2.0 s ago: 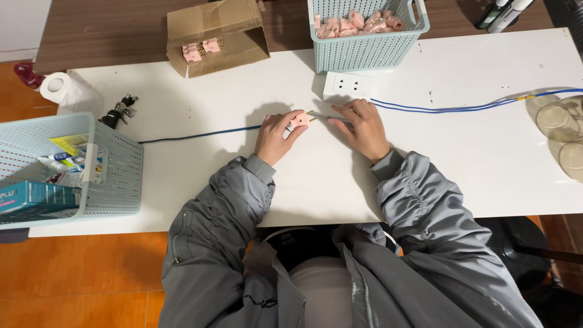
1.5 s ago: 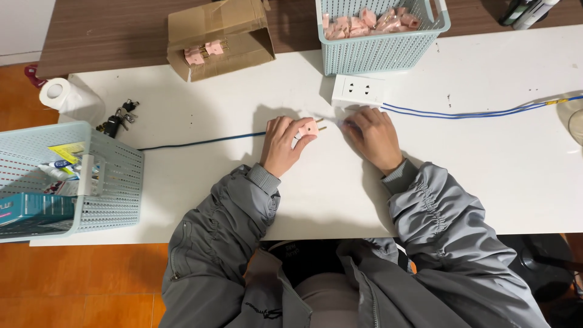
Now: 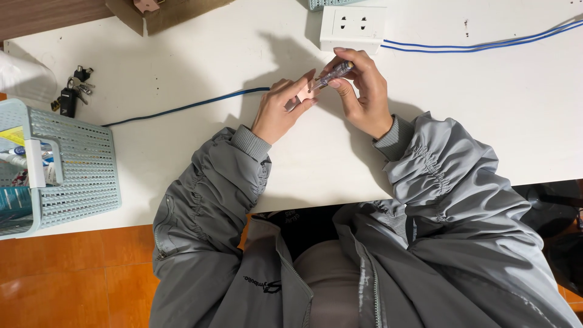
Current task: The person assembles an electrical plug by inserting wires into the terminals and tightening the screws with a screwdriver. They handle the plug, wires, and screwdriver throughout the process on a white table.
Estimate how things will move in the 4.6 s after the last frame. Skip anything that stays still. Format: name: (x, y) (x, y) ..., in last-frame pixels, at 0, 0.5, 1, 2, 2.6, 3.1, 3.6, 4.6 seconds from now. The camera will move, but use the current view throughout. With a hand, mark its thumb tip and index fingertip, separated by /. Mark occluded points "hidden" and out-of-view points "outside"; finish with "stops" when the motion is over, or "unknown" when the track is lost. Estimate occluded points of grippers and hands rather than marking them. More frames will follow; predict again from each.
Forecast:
clear-handled screwdriver: (332, 75) (324, 80) (318, 85) (316, 92) (318, 87) (316, 91) (318, 87) (320, 86)
pink plug body: (305, 92) (312, 96) (314, 101) (310, 103) (315, 102) stops
left hand: (315, 102)/(313, 73) (316, 107)/(309, 97) (318, 114)/(308, 108) (319, 116)/(313, 98) stops
right hand: (333, 78)/(338, 52) (319, 87)/(322, 62) (313, 91)/(308, 76) (314, 98)/(307, 78) (316, 93)/(307, 75) stops

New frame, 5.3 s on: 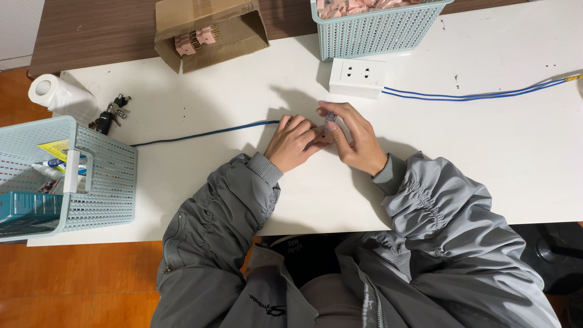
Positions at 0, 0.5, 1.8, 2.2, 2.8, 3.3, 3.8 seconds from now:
clear-handled screwdriver: (330, 118) (327, 126) (358, 133) (352, 140) (349, 144) (336, 139) (342, 136)
pink plug body: (322, 135) (321, 137) (306, 119) (297, 113) (288, 107) (290, 110) (315, 132)
left hand: (326, 146)/(320, 134) (326, 146)/(319, 135) (298, 112)/(304, 100) (288, 106)/(293, 96) (277, 101)/(283, 96) (278, 102)/(284, 99) (312, 121)/(315, 113)
right hand: (327, 124)/(322, 105) (323, 127)/(319, 109) (338, 130)/(334, 126) (329, 142)/(324, 141) (330, 141)/(318, 138) (318, 137)/(307, 128) (321, 141)/(322, 119)

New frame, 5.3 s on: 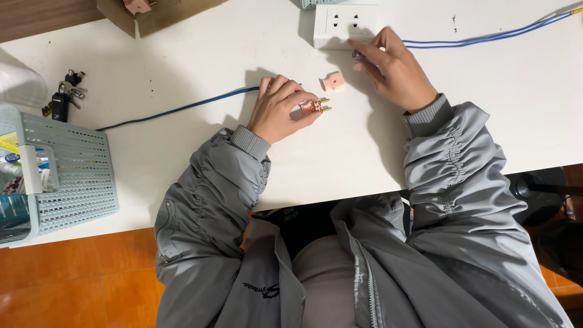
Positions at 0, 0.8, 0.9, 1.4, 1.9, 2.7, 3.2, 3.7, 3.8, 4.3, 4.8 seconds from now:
clear-handled screwdriver: (360, 56) (352, 62) (354, 61) (343, 75) (340, 79) (356, 47) (342, 61) stops
blue cable with stripped ends: (191, 106) (191, 106) (191, 106) (191, 106) (191, 106) (191, 106) (188, 104) (191, 105) (192, 105) (203, 115) (204, 116)
left hand: (320, 113)/(314, 102) (318, 113)/(313, 103) (318, 113)/(313, 103) (320, 110)/(312, 103) (321, 110)/(314, 102) (314, 92)/(309, 81) (279, 87)/(271, 74) (273, 87)/(268, 89) (276, 87)/(272, 89) (303, 99)/(301, 98) (306, 102)/(304, 102)
right hand: (355, 66)/(351, 42) (351, 66)/(349, 51) (354, 62)/(350, 48) (341, 76)/(342, 59) (342, 78)/(334, 56) (360, 47)/(373, 33) (350, 65)/(349, 56) (329, 83)/(334, 72) (328, 81)/(332, 70) (312, 99)/(314, 91) (315, 97)/(316, 95)

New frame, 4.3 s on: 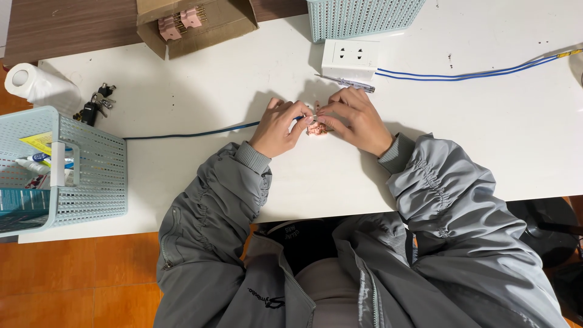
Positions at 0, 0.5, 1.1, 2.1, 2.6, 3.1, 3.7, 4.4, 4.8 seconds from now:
brass plug pin: hidden hidden hidden (327, 121) (320, 118) (320, 120) (330, 110) stops
left hand: (309, 118)/(308, 117) (312, 121)/(310, 121) (311, 120)/(309, 123) (312, 128)/(313, 120) (313, 124)/(313, 120) (313, 124)/(316, 123) (313, 139)/(309, 123) (308, 121)/(302, 118) (305, 115)/(303, 117)
right hand: (318, 119)/(320, 112) (320, 117)/(322, 115) (322, 121)/(323, 113) (328, 124)/(333, 119) (321, 122)/(320, 117) (318, 123)/(319, 118) (326, 113)/(327, 108) stops

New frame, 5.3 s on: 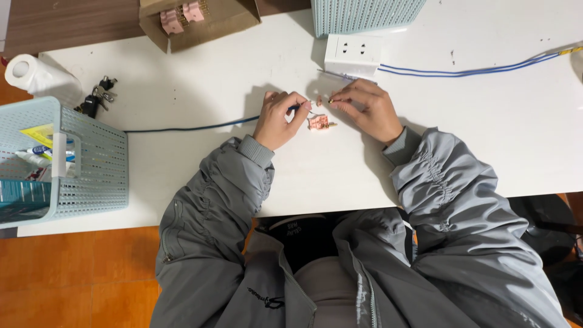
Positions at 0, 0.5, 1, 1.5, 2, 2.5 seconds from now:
brass plug pin: (335, 100) (335, 102) (330, 103) (327, 108) (327, 110) (333, 104)
left hand: (309, 104)/(306, 108) (311, 107)/(310, 105) (315, 116)/(316, 108) (316, 114)/(321, 112) (316, 116)/(321, 111) (307, 108)/(305, 113)
right hand: (331, 104)/(333, 98) (329, 106)/(330, 100) (326, 107)/(327, 102) (323, 111)/(324, 106) (325, 111)/(326, 106) (331, 108)/(331, 103)

